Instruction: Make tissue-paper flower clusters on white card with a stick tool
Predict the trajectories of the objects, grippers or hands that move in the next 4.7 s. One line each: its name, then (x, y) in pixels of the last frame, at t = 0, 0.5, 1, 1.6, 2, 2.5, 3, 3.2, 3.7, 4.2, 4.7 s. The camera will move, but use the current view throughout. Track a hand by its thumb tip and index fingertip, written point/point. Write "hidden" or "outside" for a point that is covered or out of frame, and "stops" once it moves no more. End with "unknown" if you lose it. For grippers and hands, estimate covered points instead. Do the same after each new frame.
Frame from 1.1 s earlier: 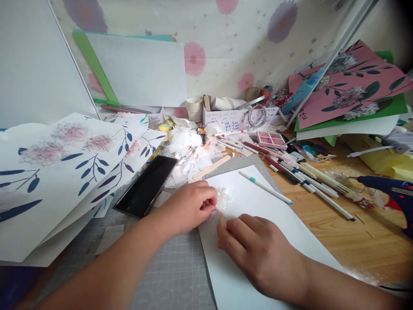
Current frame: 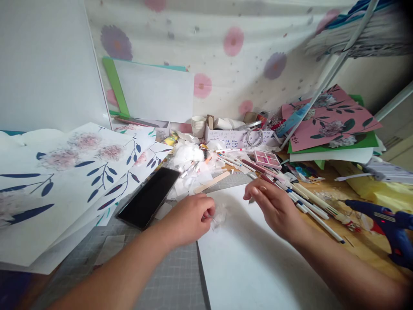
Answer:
pointed wooden stick tool: (252, 199) (244, 193) (237, 188) (253, 214) (243, 223) (261, 217) (231, 231) (228, 228) (238, 223) (258, 218) (248, 203)
small white tissue square: hidden hidden (214, 200) (226, 250) (227, 248) (227, 227) (225, 222) (225, 220) hidden hidden hidden
left hand: (203, 218)/(209, 221) (199, 201)/(205, 202) (216, 204)/(218, 200) (220, 247)/(217, 253) (217, 245)/(212, 249) (218, 227)/(213, 233) (217, 230)/(217, 225) (216, 226)/(217, 230) (210, 228)/(212, 233) (206, 220)/(209, 224) (207, 203)/(205, 211)
right hand: (251, 189)/(246, 199) (205, 185)/(205, 184) (223, 199)/(227, 202) (248, 208)/(245, 218) (237, 226)/(232, 228) (252, 212)/(254, 225) (238, 243)/(232, 241) (236, 245)/(230, 243) (248, 234)/(240, 228) (258, 215)/(253, 221) (206, 166)/(207, 165)

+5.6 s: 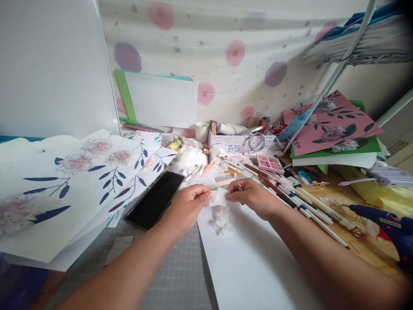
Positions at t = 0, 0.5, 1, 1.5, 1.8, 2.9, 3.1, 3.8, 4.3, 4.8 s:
pointed wooden stick tool: (238, 188) (252, 186) (244, 203) (233, 212) (232, 213) (248, 184) (249, 186) (253, 193) (259, 201) (245, 215)
small white tissue square: (219, 197) (226, 219) (229, 218) (225, 221) (224, 224) hidden hidden hidden hidden hidden
small white tissue square: hidden hidden hidden hidden hidden (240, 195) (240, 194) (229, 211) (236, 232) (229, 235)
left hand: (213, 193)/(211, 204) (227, 216)/(225, 219) (227, 214)/(224, 218) (221, 216)/(217, 224) (219, 221)/(218, 226) (219, 209)/(219, 211) (218, 206)/(218, 209) (228, 213)/(225, 214) (226, 231)/(223, 239) (220, 229)/(217, 238)
right hand: (226, 196)/(229, 200) (247, 170)/(239, 184) (234, 198)/(242, 209) (224, 214)/(230, 220) (223, 218)/(229, 225) (246, 188)/(244, 190) (244, 194)/(240, 188) (234, 212)/(239, 211) (257, 182)/(243, 202) (238, 222)/(242, 225)

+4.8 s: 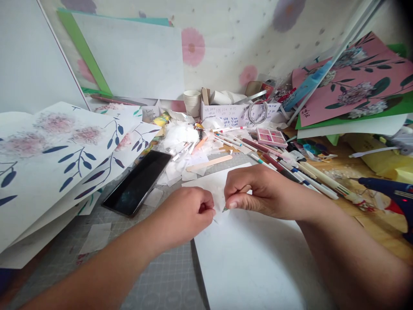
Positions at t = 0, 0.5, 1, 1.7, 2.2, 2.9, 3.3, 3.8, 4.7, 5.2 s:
pointed wooden stick tool: (237, 197) (229, 198) (223, 198) (224, 197) (246, 169) (233, 163) hidden hidden hidden (252, 171)
small white tissue square: (220, 216) (215, 210) (214, 209) (212, 207) hidden hidden hidden hidden hidden hidden
small white tissue square: hidden hidden hidden hidden hidden hidden hidden (211, 182) (224, 198) (223, 200)
left hand: (209, 211)/(205, 220) (212, 205)/(208, 211) (211, 203)/(207, 209) (210, 204)/(208, 204) (212, 216)/(223, 205) (203, 199)/(203, 205) (193, 193)/(198, 195) (205, 189)/(210, 177) (218, 194)/(216, 200) (215, 197)/(214, 204)
right hand: (226, 206)/(232, 208) (216, 208)/(223, 208) (211, 199)/(223, 205) (212, 200)/(225, 207) (238, 153)/(242, 175) (226, 164)/(222, 165) (210, 168)/(197, 169) (217, 178)/(218, 181) (232, 182)/(229, 191) (248, 151)/(241, 174)

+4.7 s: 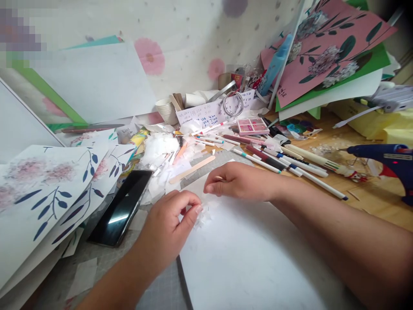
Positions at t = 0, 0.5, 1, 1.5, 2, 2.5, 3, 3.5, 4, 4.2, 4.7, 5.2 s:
pointed wooden stick tool: hidden (219, 177) (212, 194) (213, 186) (214, 186) (210, 195) (209, 198) (208, 203) (217, 185) (212, 193) (220, 179) hidden
small white tissue square: (205, 207) (205, 209) (200, 217) (195, 208) (200, 209) (202, 213) (199, 216) (196, 215) hidden hidden hidden hidden
left hand: (198, 205)/(198, 211) (196, 208)/(196, 215) (188, 210)/(193, 220) (184, 202)/(188, 207) (188, 207)/(191, 214) (186, 215)/(187, 227) (185, 217)/(186, 230) (192, 222)/(187, 222) (191, 223)/(191, 224) (193, 225)/(195, 215) (194, 226)/(201, 223) (187, 224)/(193, 218)
right hand: (207, 190)/(209, 199) (208, 158)/(212, 181) (195, 201)/(211, 202) (197, 188)/(211, 194) (197, 186)/(213, 192) (196, 198)/(210, 201) (197, 200)/(210, 206) (195, 211)/(207, 218) (203, 180)/(218, 193) (200, 193)/(214, 202) (205, 169)/(219, 185) (194, 155)/(194, 160)

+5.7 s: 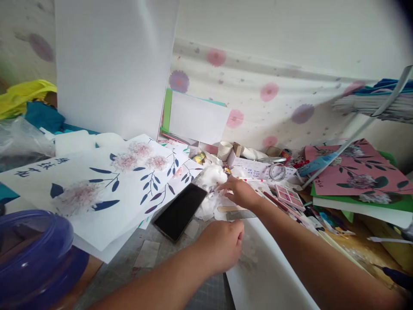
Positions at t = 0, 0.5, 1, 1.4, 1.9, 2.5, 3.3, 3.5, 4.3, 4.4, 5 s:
pointed wooden stick tool: hidden hidden (287, 235) (282, 239) (267, 248) (283, 221) hidden hidden hidden hidden (275, 237)
small white tissue square: hidden (243, 217) (260, 251) (259, 253) (255, 248) hidden hidden hidden hidden hidden hidden
small white tissue square: hidden hidden hidden hidden hidden hidden hidden (244, 190) (264, 238) (268, 245) (257, 248)
left hand: (234, 242)/(237, 243) (241, 222)/(247, 214) (253, 242)/(259, 249) (252, 243)/(257, 250) (248, 250)/(254, 246) (251, 261)/(254, 267) (247, 241)/(250, 249) (239, 233)/(246, 239) (254, 230)/(258, 237) (259, 233)/(258, 242) (250, 237)/(248, 244)
right hand: (226, 194)/(219, 191) (248, 220)/(247, 219) (288, 213)/(278, 234) (280, 221)/(276, 241) (263, 239)/(268, 253) (282, 210)/(276, 222) (243, 191)/(243, 186) (246, 190)/(246, 189) (267, 226)/(264, 232) (274, 218)/(268, 224) (268, 237)/(274, 242)

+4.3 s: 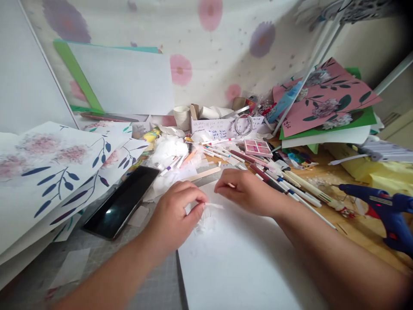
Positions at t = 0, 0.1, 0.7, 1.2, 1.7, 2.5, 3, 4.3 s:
pointed wooden stick tool: hidden hidden (226, 200) (225, 200) (223, 202) (230, 179) (236, 159) (221, 189)
small white tissue square: (214, 206) (217, 212) (212, 216) (211, 218) (209, 219) hidden hidden hidden
left hand: (202, 201)/(207, 207) (206, 203)/(206, 212) (204, 208)/(203, 215) (201, 215)/(205, 220) (205, 210)/(204, 219) (209, 263)/(218, 277) (195, 235)/(206, 238) (192, 194)/(191, 199)
right hand: (219, 190)/(216, 198) (221, 181)/(218, 189) (218, 203)/(224, 206) (219, 206)/(223, 207) (215, 208)/(220, 210) (228, 171)/(233, 177) (231, 139)/(236, 157) (225, 154)/(216, 181)

